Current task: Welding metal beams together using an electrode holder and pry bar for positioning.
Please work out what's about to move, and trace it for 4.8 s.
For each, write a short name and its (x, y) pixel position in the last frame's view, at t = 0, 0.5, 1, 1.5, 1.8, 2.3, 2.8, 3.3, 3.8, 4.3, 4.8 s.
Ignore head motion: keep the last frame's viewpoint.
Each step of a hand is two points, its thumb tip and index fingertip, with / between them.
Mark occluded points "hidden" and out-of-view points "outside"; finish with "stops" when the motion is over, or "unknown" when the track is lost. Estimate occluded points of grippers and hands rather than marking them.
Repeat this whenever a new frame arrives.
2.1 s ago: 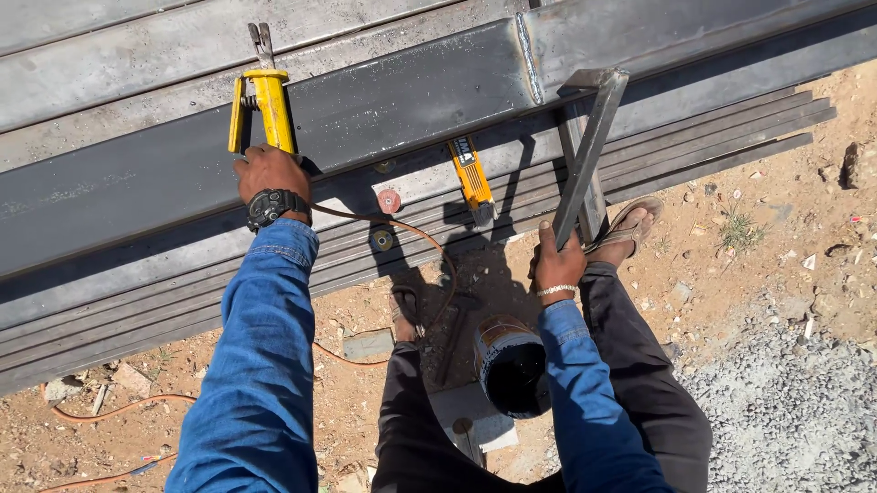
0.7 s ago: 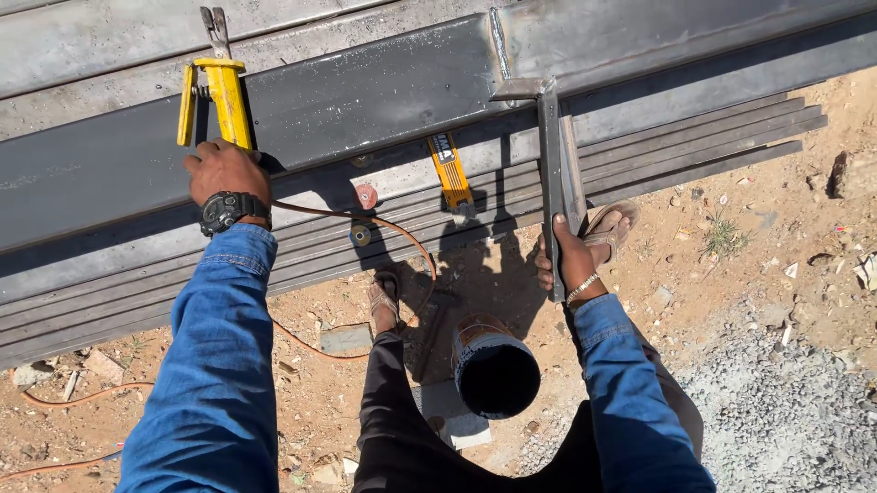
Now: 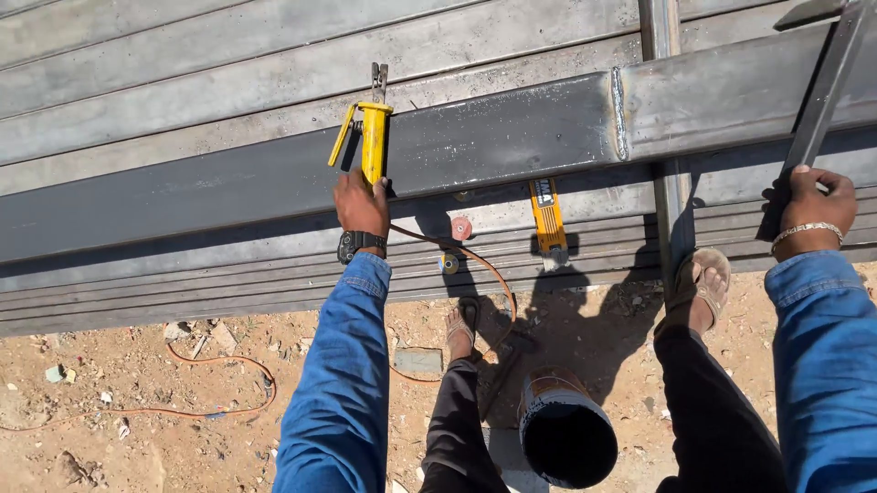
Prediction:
yellow electrode holder: (373, 137) (533, 197) (709, 226) (648, 206) (634, 202) stops
hooked square-tube pry bar: (826, 89) (747, 137) stops
left hand: (381, 177)/(365, 171) (512, 249)/(494, 223) (554, 276)/(562, 274) (618, 240)/(625, 225) (604, 229)/(614, 232) (601, 237)/(612, 229) (595, 224)/(608, 229) (593, 225)/(608, 226) (596, 223)/(611, 229) (595, 222)/(609, 226) (595, 219)/(611, 219)
right hand: (804, 168)/(812, 173) (582, 257)/(570, 238) (715, 242)/(679, 238) (611, 245)/(646, 209) (592, 229)/(629, 207) (592, 222)/(624, 201) (588, 224)/(623, 206) (587, 230)/(628, 213) (586, 230)/(627, 215) (587, 229)/(627, 210) (586, 231)/(628, 206)

